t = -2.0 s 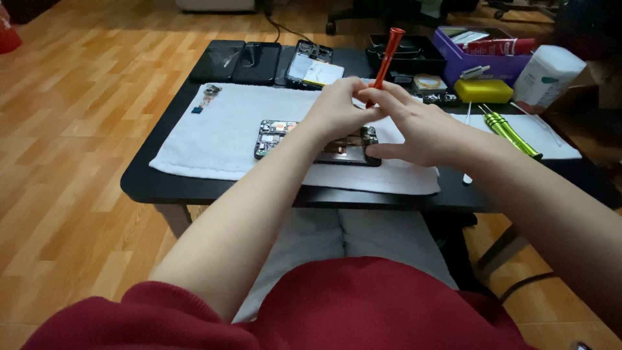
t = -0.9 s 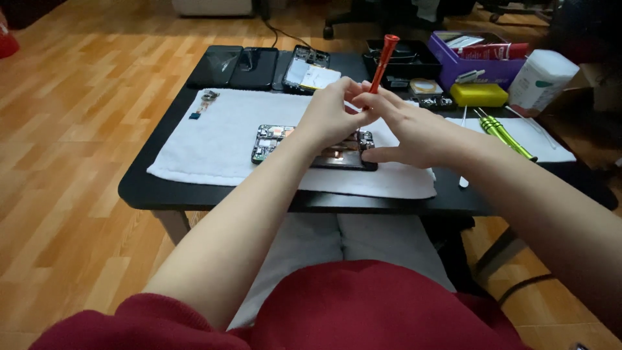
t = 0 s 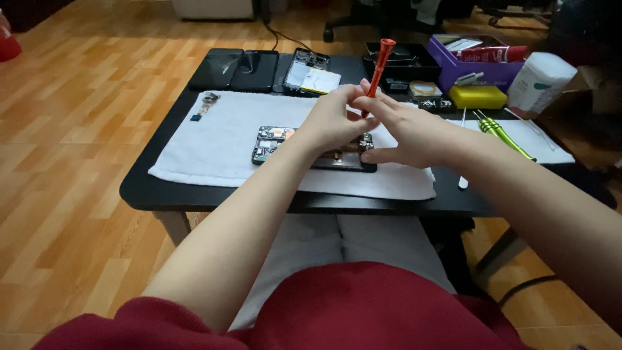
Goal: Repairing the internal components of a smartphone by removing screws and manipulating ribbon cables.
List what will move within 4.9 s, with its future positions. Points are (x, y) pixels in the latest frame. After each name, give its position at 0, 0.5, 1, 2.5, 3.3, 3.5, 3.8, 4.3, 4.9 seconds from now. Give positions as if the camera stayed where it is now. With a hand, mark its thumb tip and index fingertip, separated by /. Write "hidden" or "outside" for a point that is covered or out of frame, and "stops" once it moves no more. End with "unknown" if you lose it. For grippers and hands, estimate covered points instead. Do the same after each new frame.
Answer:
left hand: (378, 121)/(375, 102) (363, 111)/(369, 100) (367, 109)/(377, 111) (368, 156)/(371, 146) (369, 157)/(372, 145) (368, 157)/(370, 149) (366, 157)/(368, 152) (369, 160)/(371, 148) (362, 161)/(373, 143)
right hand: (363, 159)/(351, 101) (365, 160)/(351, 104) (366, 96)/(364, 73) (350, 104)/(356, 104) (355, 98)/(357, 95) (363, 99)/(363, 104) (353, 93)/(364, 105) (365, 98)/(359, 103) (359, 101)/(371, 114)

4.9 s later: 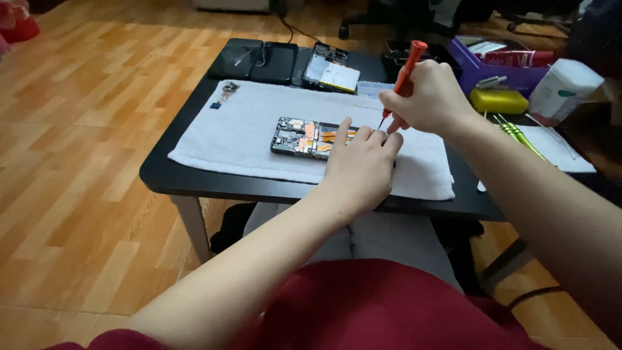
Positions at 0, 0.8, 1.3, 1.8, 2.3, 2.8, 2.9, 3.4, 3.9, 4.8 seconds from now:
left hand: (383, 158)/(395, 141) (385, 159)/(395, 145) (388, 155)/(391, 142) (386, 159)/(387, 148) (386, 158)/(387, 148) (386, 158)/(388, 148) (385, 159)/(387, 150) (387, 157)/(388, 148) (387, 158)/(386, 151) (377, 125)/(385, 119)
right hand: (385, 97)/(396, 111) (380, 92)/(393, 99) (385, 90)/(386, 104) (387, 94)/(384, 97) (392, 110)/(382, 112) (370, 100)/(388, 108) (369, 97)/(395, 114) (375, 82)/(394, 104) (385, 99)/(384, 104) (377, 85)/(398, 102)

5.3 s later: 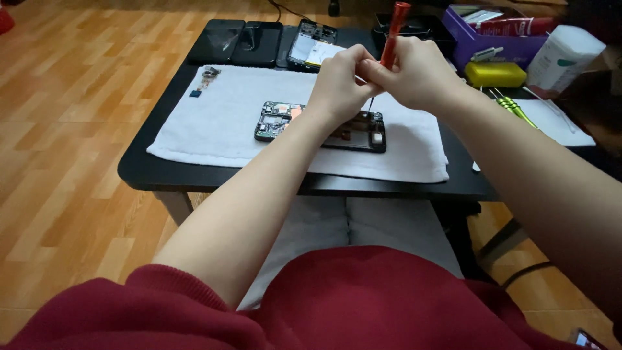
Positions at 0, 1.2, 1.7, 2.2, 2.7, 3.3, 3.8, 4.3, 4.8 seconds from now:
left hand: (384, 84)/(375, 75) (388, 85)/(372, 66) (388, 89)/(391, 68) (380, 88)/(388, 80) (391, 93)/(387, 68) (380, 93)/(387, 78) (371, 85)/(384, 81) (383, 134)/(372, 145) (383, 137)/(376, 134)
right hand: (356, 61)/(388, 77) (367, 49)/(383, 62) (369, 51)/(389, 67) (377, 54)/(370, 50) (370, 49)/(386, 62) (371, 59)/(381, 67) (374, 59)/(381, 61) (368, 59)/(389, 72) (382, 72)/(380, 77)

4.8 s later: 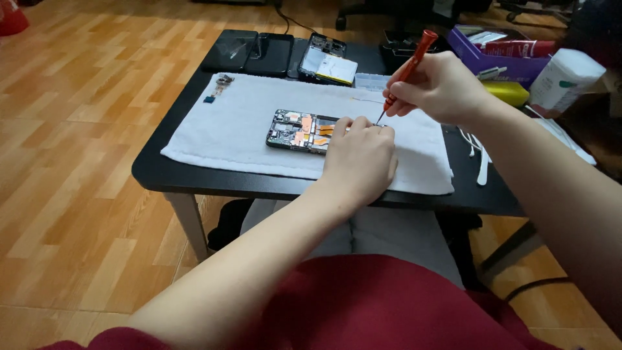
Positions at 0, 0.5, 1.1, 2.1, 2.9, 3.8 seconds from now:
red precision screwdriver: (404, 76) (398, 72) (400, 70) (390, 69) (391, 72) (426, 89)
left hand: (390, 149)/(383, 146) (387, 145)/(386, 145) (395, 103)/(393, 94) (392, 101)/(386, 103) (382, 105)/(386, 113) (380, 168)/(371, 111)
right hand: (391, 87)/(389, 91) (380, 77)/(388, 97) (380, 78)/(387, 72) (376, 71)/(392, 85) (375, 74)/(393, 84) (399, 90)/(398, 95)

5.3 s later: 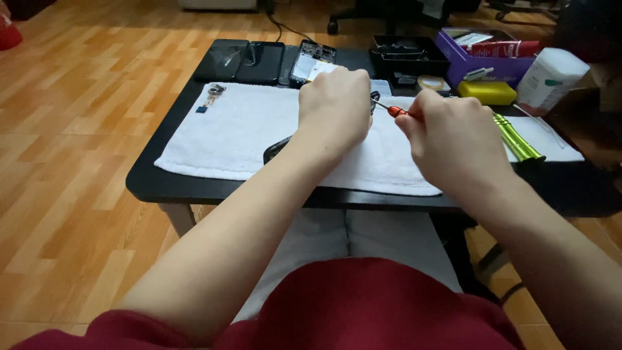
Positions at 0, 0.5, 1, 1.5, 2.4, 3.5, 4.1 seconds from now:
red precision screwdriver: (418, 120) (423, 139) (417, 125) (421, 134) (416, 119) (415, 121) (416, 133)
left hand: (364, 115)/(357, 101) (357, 103)/(360, 106) (356, 100)/(356, 107) (356, 106)/(360, 107) (361, 103)/(358, 102) (354, 99)/(356, 103) (354, 97)/(354, 102)
right hand: (400, 116)/(416, 119) (405, 115)/(395, 140) (398, 125)/(411, 126) (397, 110)/(393, 135) (391, 119)/(414, 129) (394, 126)/(406, 118) (397, 105)/(394, 130)

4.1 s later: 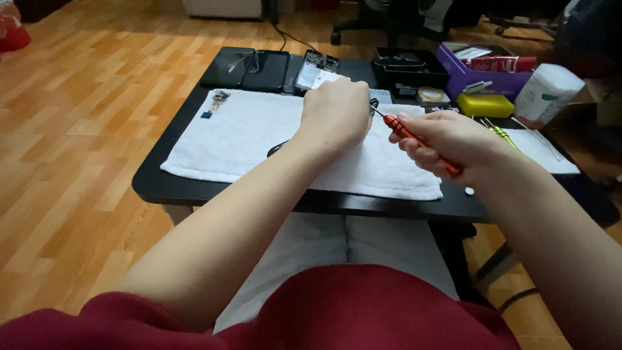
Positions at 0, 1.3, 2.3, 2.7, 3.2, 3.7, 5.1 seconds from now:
red precision screwdriver: (416, 142) (419, 136) (411, 124) (411, 125) (417, 138) (414, 129) (419, 139)
left hand: (356, 106)/(356, 110) (359, 106)/(357, 111) (356, 103)/(354, 109) (358, 104)/(355, 113) (358, 113)/(357, 118) (357, 121)/(356, 123) (364, 115)/(362, 126)
right hand: (397, 114)/(395, 139) (391, 126)/(392, 141) (395, 111)/(404, 131) (396, 129)/(405, 117) (397, 116)/(390, 134) (396, 116)/(395, 122) (399, 131)/(396, 123)

